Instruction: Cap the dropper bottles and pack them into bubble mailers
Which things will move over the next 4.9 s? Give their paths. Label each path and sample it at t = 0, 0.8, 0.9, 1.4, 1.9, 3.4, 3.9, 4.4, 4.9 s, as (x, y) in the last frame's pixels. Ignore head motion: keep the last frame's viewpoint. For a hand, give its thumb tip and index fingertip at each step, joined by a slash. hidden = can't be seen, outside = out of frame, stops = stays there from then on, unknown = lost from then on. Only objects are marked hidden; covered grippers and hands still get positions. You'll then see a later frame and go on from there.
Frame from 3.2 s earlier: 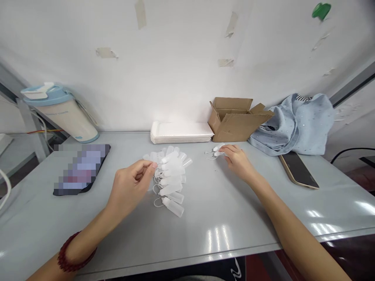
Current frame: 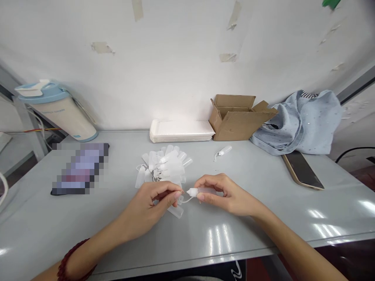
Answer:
translucent dropper bottle: (199, 193) (197, 195) (198, 194) (197, 192) (196, 195) (160, 146) (164, 149) stops
left hand: (180, 192)/(184, 201) (180, 195)/(180, 207) (179, 195)/(180, 206) (179, 193)/(178, 204) (179, 195)/(178, 208) (147, 154)/(147, 157) (150, 153)/(151, 154) stops
right hand: (198, 196)/(195, 196) (194, 200)/(190, 200) (194, 199)/(190, 199) (194, 197)/(189, 196) (193, 199)/(188, 201) (216, 160)/(209, 154) (228, 159)/(214, 151) (226, 158)/(214, 155) (229, 158)/(215, 154)

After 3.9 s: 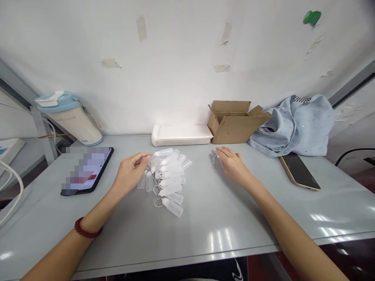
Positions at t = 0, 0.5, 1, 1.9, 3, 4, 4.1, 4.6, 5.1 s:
translucent dropper bottle: (219, 155) (220, 157) (220, 157) (198, 189) (195, 191) stops
left hand: (152, 156)/(153, 157) (151, 158)/(152, 156) (150, 158)/(151, 155) (172, 183)/(177, 175) (182, 190)/(186, 200) (181, 192)/(185, 202) (182, 192)/(185, 202) (182, 195)/(184, 206) (181, 193)/(184, 202)
right hand: (226, 161)/(213, 153) (225, 161)/(213, 158) (227, 161)/(214, 156) (197, 186)/(190, 187) (195, 190)/(186, 187) (195, 192)/(186, 191) (195, 192)/(186, 190) (194, 194)/(186, 193) (190, 194)/(184, 190)

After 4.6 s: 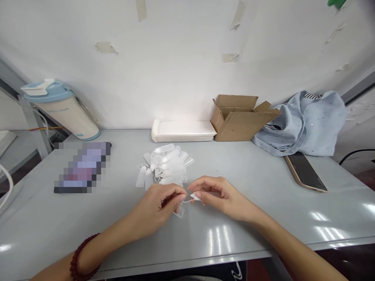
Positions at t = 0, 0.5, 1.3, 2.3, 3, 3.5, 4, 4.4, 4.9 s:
translucent dropper bottle: (201, 197) (200, 195) (198, 190) (198, 190) (198, 188) (199, 188) (174, 162) (164, 147) (167, 150)
left hand: (183, 195)/(185, 206) (183, 193)/(186, 202) (180, 191)/(179, 203) (180, 190)/(180, 203) (178, 189)/(178, 201) (180, 189)/(179, 200) (155, 164)/(157, 171) (150, 153)/(150, 158) (154, 155)/(150, 164)
right hand: (196, 195)/(187, 193) (193, 194)/(186, 189) (195, 193)/(192, 198) (195, 192)/(191, 197) (197, 190)/(192, 193) (197, 190)/(192, 193) (201, 182)/(195, 182) (201, 181)/(197, 183) (202, 183)/(197, 184)

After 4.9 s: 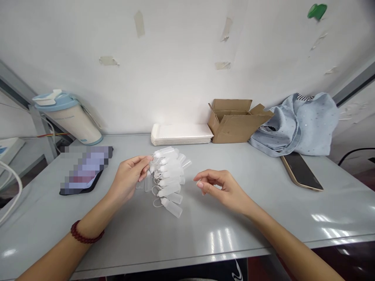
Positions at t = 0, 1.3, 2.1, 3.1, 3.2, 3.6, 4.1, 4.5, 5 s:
white bubble mailer: (182, 131) (176, 131) (179, 131) (179, 131) (179, 131) (171, 137) (184, 177) (198, 183) (204, 162)
left hand: (153, 158)/(150, 166) (149, 158)/(152, 160) (152, 159)/(155, 163) (151, 160)/(155, 163) (151, 160)/(155, 163) (123, 143)/(151, 153) (165, 176)/(165, 188) (182, 206)/(173, 225) (157, 168)/(155, 170)
right hand: (198, 183)/(194, 185) (199, 135)/(194, 138) (196, 134)/(196, 136) (195, 134)/(195, 137) (195, 135)/(196, 139) (195, 142)/(194, 148) (203, 189)/(196, 158) (197, 201)/(187, 170) (214, 174)/(207, 151)

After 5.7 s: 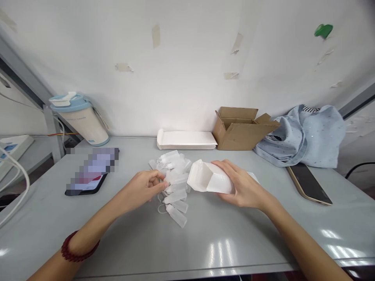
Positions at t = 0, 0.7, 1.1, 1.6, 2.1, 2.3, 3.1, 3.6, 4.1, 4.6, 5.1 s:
white bubble mailer: (219, 179) (217, 186) (216, 185) (218, 183) (218, 183) (218, 183) (217, 189) (214, 196) (223, 177) (223, 178) (219, 183)
translucent dropper bottle: (176, 179) (187, 183) hidden hidden hidden hidden hidden hidden hidden hidden hidden
translucent dropper bottle: hidden hidden hidden (171, 162) (169, 163) (170, 162) (185, 186) hidden hidden hidden hidden
left hand: (171, 183)/(167, 186) (179, 185)/(179, 194) (165, 172)/(168, 170) (162, 172)/(163, 171) (159, 170)/(160, 176) (155, 167)/(157, 172) (166, 183)/(172, 186) (179, 191)/(183, 195) (167, 185)/(167, 189) (163, 174)/(161, 182) (165, 177)/(165, 183)
right hand: (220, 191)/(210, 165) (213, 198)/(203, 172) (214, 197)/(203, 171) (215, 195)/(206, 170) (215, 193)/(206, 170) (215, 193)/(206, 169) (214, 198)/(203, 173) (210, 209)/(198, 181) (219, 186)/(212, 165) (219, 188)/(211, 166) (216, 193)/(206, 171)

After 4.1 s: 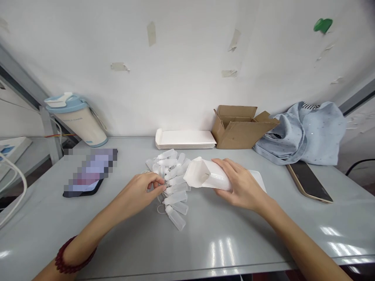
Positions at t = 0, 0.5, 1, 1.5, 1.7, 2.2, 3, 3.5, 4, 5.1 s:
white bubble mailer: (221, 176) (222, 177) (218, 182) (215, 203) (214, 203) (210, 194) (228, 191) (243, 159) (243, 161) (254, 159)
white bubble mailer: (185, 137) (185, 137) (185, 137) (185, 137) (185, 137) (185, 137) (185, 137) (185, 137) hidden (189, 159)
left hand: (165, 185)/(165, 189) (160, 174)/(159, 183) (163, 177)/(163, 184) (181, 196)/(187, 207) (182, 197)/(186, 207) (176, 187)/(178, 189) (184, 200)/(197, 192) (218, 156)/(222, 158) unknown
right hand: (218, 186)/(210, 164) (218, 187)/(210, 165) (215, 193)/(204, 170) (206, 214)/(191, 187) (206, 216)/(190, 189) (205, 201)/(196, 176) (214, 194)/(200, 191) (227, 173)/(224, 152) (242, 172)/(221, 158) (226, 171)/(215, 156)

